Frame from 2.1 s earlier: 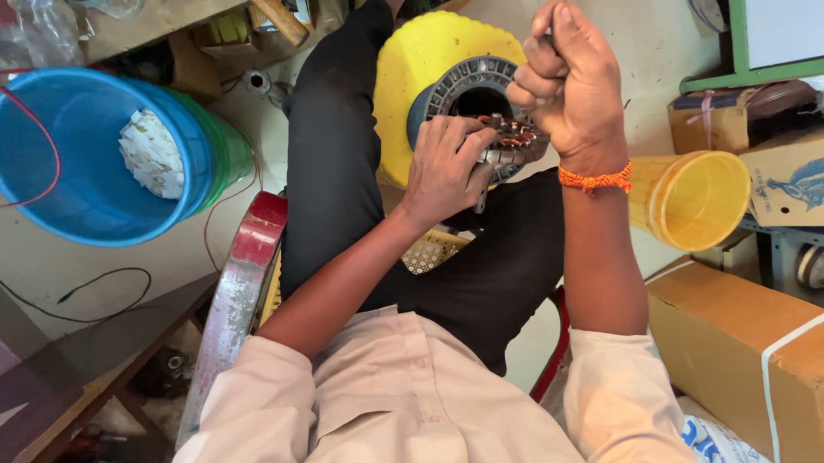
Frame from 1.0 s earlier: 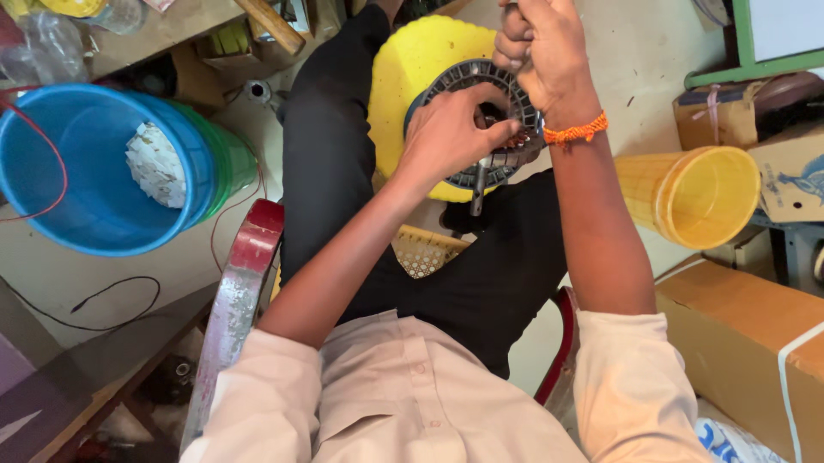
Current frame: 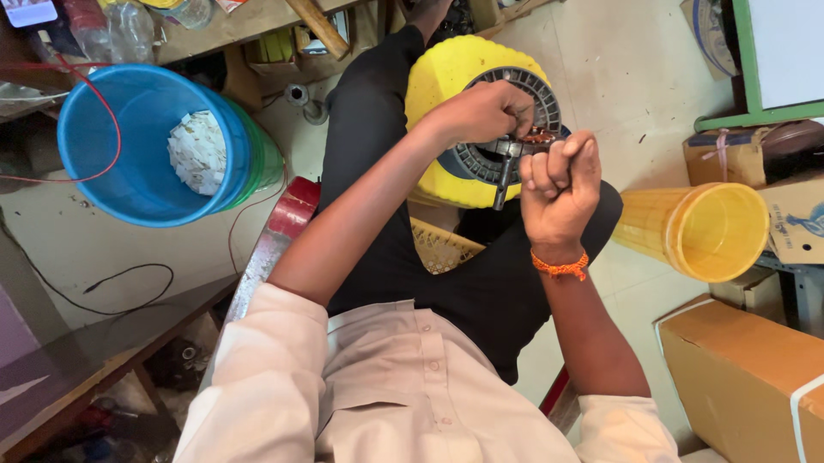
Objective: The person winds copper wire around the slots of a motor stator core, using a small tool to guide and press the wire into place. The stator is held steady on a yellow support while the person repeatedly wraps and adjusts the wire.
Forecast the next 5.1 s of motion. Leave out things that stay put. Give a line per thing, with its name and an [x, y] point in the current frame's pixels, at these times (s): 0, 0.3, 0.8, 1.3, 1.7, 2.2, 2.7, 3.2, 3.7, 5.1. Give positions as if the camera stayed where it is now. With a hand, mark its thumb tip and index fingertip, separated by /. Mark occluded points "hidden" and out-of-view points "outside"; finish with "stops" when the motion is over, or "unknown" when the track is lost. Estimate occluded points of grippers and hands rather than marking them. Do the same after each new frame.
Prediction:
stator core with copper windings and shaft: [521, 143] [534, 141] [544, 142] [545, 141] [539, 148] [528, 157] [526, 154] [536, 157] [532, 155] [528, 153]
small thin wire guide tool: hidden hidden hidden [633, 51] [569, 22] hidden hidden hidden hidden [591, 41]
left hand: [514, 127]/[526, 133] [542, 128]/[555, 112] [535, 158]/[550, 126] [533, 154]/[547, 125] [552, 123]/[549, 104] [525, 147]/[538, 138] [522, 146]/[532, 138] [530, 177]/[542, 141] [525, 171]/[529, 144] [542, 141]/[546, 132]
right hand: [595, 147]/[572, 157] [560, 168]/[536, 180] [654, 178]/[627, 184] [663, 30]/[631, 47] [584, 1]/[561, 22] [613, 137]/[586, 157] [600, 159]/[580, 167] [613, 202]/[592, 207] [646, 115]/[615, 131] [614, 24]/[590, 40]

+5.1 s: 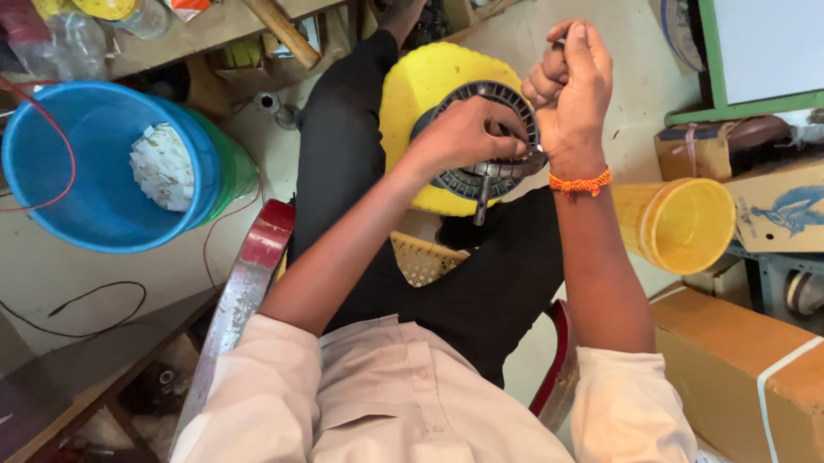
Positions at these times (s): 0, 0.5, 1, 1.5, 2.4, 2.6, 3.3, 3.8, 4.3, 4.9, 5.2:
left hand: [515, 145]/[519, 135] [492, 147]/[506, 135] [495, 145]/[511, 137] [493, 143]/[504, 137] [491, 170]/[498, 140] [491, 168]/[492, 140] [502, 175]/[493, 142] [509, 135]/[517, 127] [493, 141]/[503, 132] [497, 177]/[502, 133] [485, 166]/[488, 137]
right hand: [585, 23]/[560, 40] [582, 105]/[556, 123] [595, 136]/[581, 145] [573, 160]/[546, 167] [604, 180]/[582, 185] [613, 151]/[587, 157] [583, 24]/[559, 41] [574, 23]/[548, 44] [578, 138]/[556, 150] [569, 193]/[547, 198] [621, 154]/[594, 161]

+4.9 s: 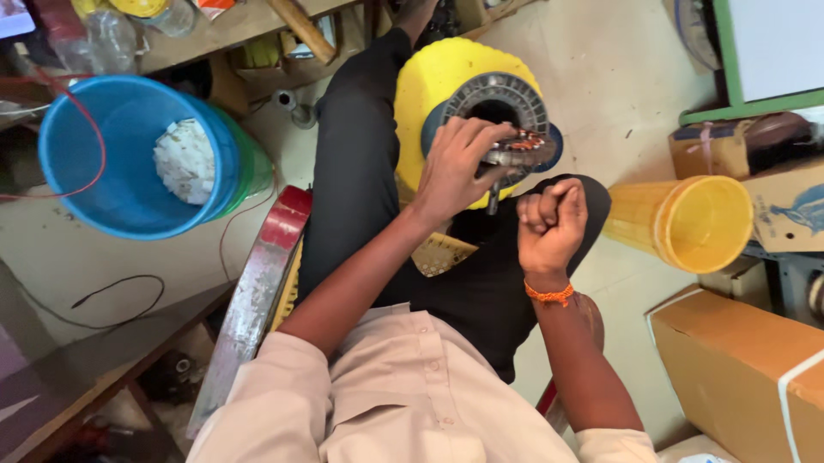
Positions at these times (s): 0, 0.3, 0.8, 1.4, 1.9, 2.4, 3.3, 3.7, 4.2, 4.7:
small thin wire guide tool: hidden hidden [581, 35] hidden hidden hidden [560, 73] [558, 64] [567, 72] [576, 78]
left hand: [509, 174]/[514, 130] [497, 163]/[500, 134] [508, 169]/[500, 135] [505, 136]/[514, 127] [503, 135]/[513, 128] [512, 166]/[513, 131] [501, 165]/[500, 138] stops
right hand: [581, 190]/[559, 195] [633, 149]/[606, 156] [603, 21]/[576, 44] [623, 72]/[596, 93] [566, 158]/[544, 165] [613, 172]/[593, 176] [578, 53]/[559, 73] [578, 44]/[556, 73] [590, 52]/[566, 82] [597, 56]/[572, 89]

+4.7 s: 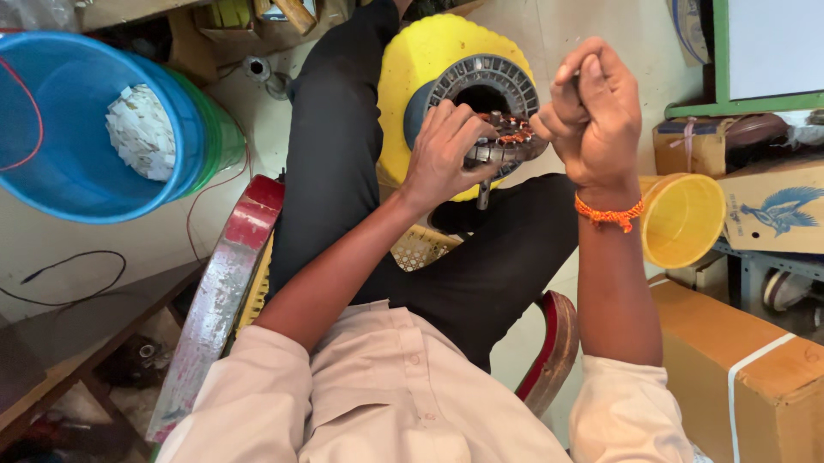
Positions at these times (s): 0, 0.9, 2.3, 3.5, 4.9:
left hand: [492, 163]/[491, 134] [494, 165]/[488, 134] [493, 119]/[501, 113] [504, 158]/[514, 116] [504, 182]/[521, 133]
right hand: [600, 54]/[570, 86] [602, 65]/[569, 98] [553, 166]/[531, 170] [595, 41]/[566, 57] [528, 223]/[511, 224]

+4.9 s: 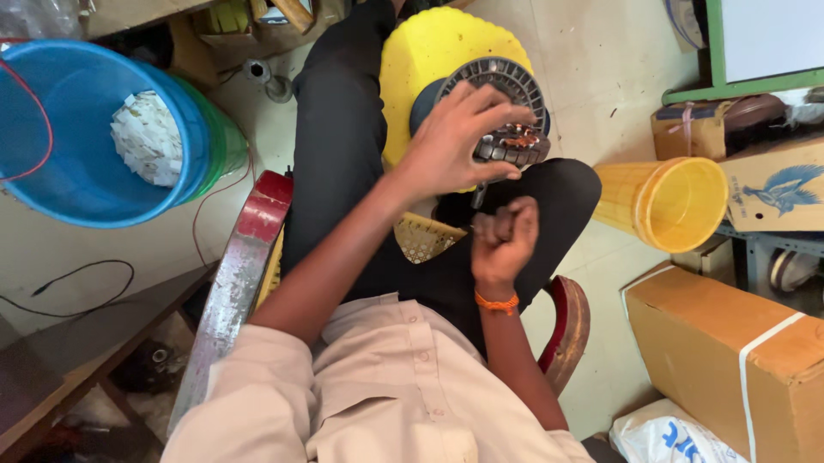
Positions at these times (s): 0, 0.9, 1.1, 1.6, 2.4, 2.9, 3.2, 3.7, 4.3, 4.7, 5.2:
stator core with copper windings and shaft: [506, 145] [504, 137] [505, 138] [503, 136] [500, 131] [505, 135] [507, 139] [465, 141] [452, 142] [450, 146] [461, 144]
left hand: [507, 169]/[521, 119] [495, 156]/[499, 123] [493, 158]/[501, 125] [523, 120]/[506, 105] [499, 119]/[510, 109] [509, 147]/[516, 110] [497, 156]/[504, 122] [466, 151]/[471, 122] [454, 151]/[453, 123] [446, 156]/[450, 128] [451, 157]/[454, 130]
right hand: [531, 210]/[515, 213] [617, 1]/[585, 21] outside/[527, 11] outside [594, 107]/[580, 116] [544, 174]/[523, 180] [611, 178]/[584, 181] [533, 66]/[511, 82] [479, 52]/[467, 72] [494, 50]/[481, 71] [543, 26]/[525, 49]

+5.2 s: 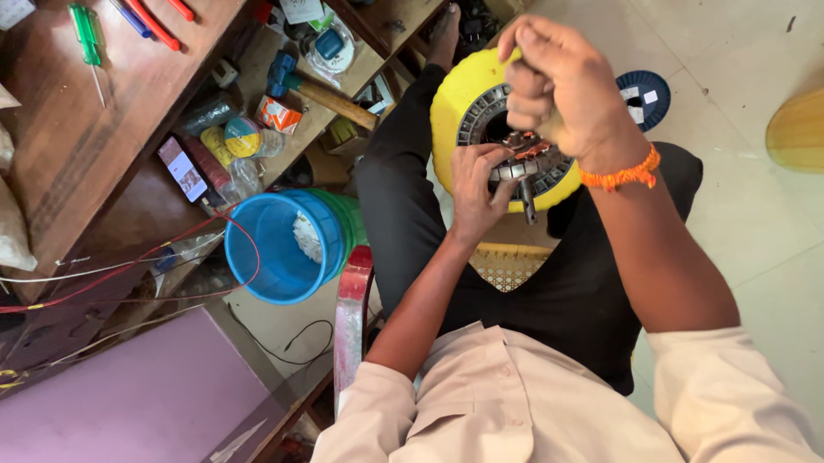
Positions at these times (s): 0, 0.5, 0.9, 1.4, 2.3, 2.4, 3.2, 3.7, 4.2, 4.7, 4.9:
stator core with copper windings and shaft: [520, 159] [514, 141] [512, 154] [510, 163] [518, 158] [517, 156] [529, 152] [540, 148] [538, 152] [523, 159] [526, 150]
left hand: [518, 173]/[505, 150] [515, 148]/[513, 128] [517, 124]/[530, 114] [495, 158]/[510, 152] [514, 180]/[512, 148] [526, 185]/[524, 142] [542, 167]/[533, 137] [544, 172]/[537, 148] [543, 126]/[552, 113] [510, 155]/[522, 149] [514, 157]/[518, 149]
right hand: [527, 32]/[517, 62] outside/[502, 19] [508, 4]/[496, 31] [538, 62]/[521, 87] [567, 175]/[542, 188] [593, 177]/[567, 186] [568, 55]/[546, 81] [539, 17]/[525, 44] [503, 15]/[496, 42] [587, 82]/[562, 104] [606, 141]/[577, 152]

